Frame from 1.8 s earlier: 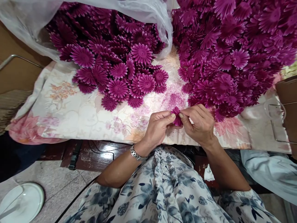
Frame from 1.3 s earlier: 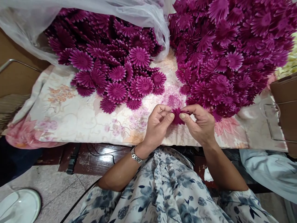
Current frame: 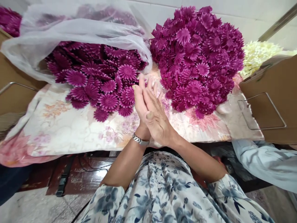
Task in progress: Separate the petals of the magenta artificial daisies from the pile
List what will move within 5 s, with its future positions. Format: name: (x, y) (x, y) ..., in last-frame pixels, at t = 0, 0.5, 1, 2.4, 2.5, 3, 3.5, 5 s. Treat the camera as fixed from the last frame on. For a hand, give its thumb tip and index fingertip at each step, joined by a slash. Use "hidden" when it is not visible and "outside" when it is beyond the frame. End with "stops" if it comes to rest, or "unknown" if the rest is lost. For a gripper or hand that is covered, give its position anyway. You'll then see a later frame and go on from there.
right hand: (141, 109)/(141, 83) (144, 104)/(143, 76) unknown

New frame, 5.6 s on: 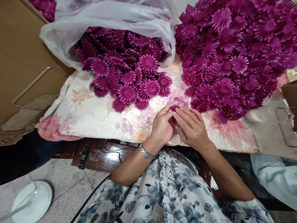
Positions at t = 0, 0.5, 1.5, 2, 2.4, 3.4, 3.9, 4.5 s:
magenta daisy petal stack: (174, 113) (177, 114) (176, 117) (173, 119) (175, 118) (173, 120) (173, 121) (175, 118)
left hand: (177, 112)/(179, 103) (175, 113)/(178, 104) (175, 115)/(177, 107) (172, 115)/(174, 106) (174, 114)/(176, 107) (173, 117)/(175, 109) (174, 120)/(178, 110) (173, 117)/(175, 105)
right hand: (178, 126)/(174, 114) (176, 117)/(177, 115) (179, 117)/(180, 115) (193, 109)/(190, 108) (192, 111)/(194, 104) (195, 110)/(197, 105) (177, 119)/(177, 121) (177, 120)/(178, 115)

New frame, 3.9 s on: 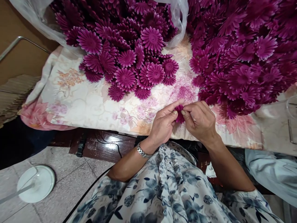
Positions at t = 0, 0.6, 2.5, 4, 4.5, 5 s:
magenta daisy petal stack: (180, 114) (182, 110) (177, 108) (186, 118) (181, 116) (181, 115)
left hand: (181, 112)/(186, 101) (181, 109)/(185, 95) (173, 106)/(178, 98) (191, 118)/(186, 111) (188, 114)/(187, 106) (185, 115)/(182, 103)
right hand: (184, 111)/(184, 113) (184, 113)/(185, 107) unknown

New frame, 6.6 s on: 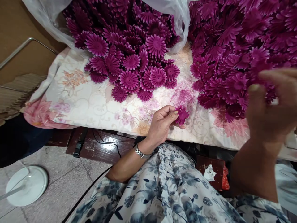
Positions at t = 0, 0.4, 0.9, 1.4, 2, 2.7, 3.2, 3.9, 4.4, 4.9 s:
magenta daisy petal stack: (181, 115) (182, 116) (183, 117) (184, 119) (173, 112) (189, 111) (189, 114) (188, 122) (186, 118) (193, 119)
left hand: (184, 111)/(179, 116) (184, 112)/(182, 118) (184, 115)/(184, 120) (184, 114)/(181, 120) (171, 105)/(167, 112) (187, 106)/(183, 111) (187, 113)/(185, 119) (186, 118)/(190, 115) (181, 115)/(179, 119) (168, 110)/(171, 107)
right hand: (233, 98)/(238, 84) (184, 119)/(185, 119) (187, 119)/(187, 120) (191, 118)/(189, 121) (223, 110)/(220, 111) (214, 108)/(214, 91) (192, 114)/(192, 115) (188, 114)/(192, 123) (186, 124)/(188, 123) (192, 119)/(195, 124)

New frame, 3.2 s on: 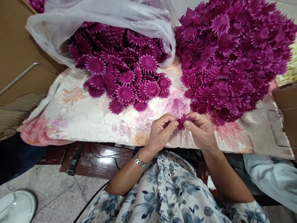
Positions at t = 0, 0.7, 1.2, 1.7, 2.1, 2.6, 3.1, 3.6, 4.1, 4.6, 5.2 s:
magenta daisy petal stack: (182, 122) (181, 129) (180, 126) (186, 126) (182, 126) (181, 129) (188, 124) (182, 124) (181, 125) (227, 88) hidden
left hand: (179, 122)/(179, 127) (180, 126)/(183, 123) (175, 123)/(173, 127) (163, 119)/(165, 117) (181, 131)/(182, 129) (180, 131)/(179, 134) (161, 118)/(158, 120) (177, 130)/(181, 129) (173, 120)/(171, 110) (173, 117)/(175, 113) (127, 105)/(131, 100)
right hand: (184, 122)/(186, 122) (181, 122)/(186, 130) (180, 131)/(182, 131) (186, 127)/(189, 131) (180, 129)/(184, 134) (181, 134)/(185, 136) (189, 128)/(190, 128) (182, 135)/(183, 127) (184, 130)/(182, 129) (231, 89)/(228, 86) (188, 103)/(185, 102)

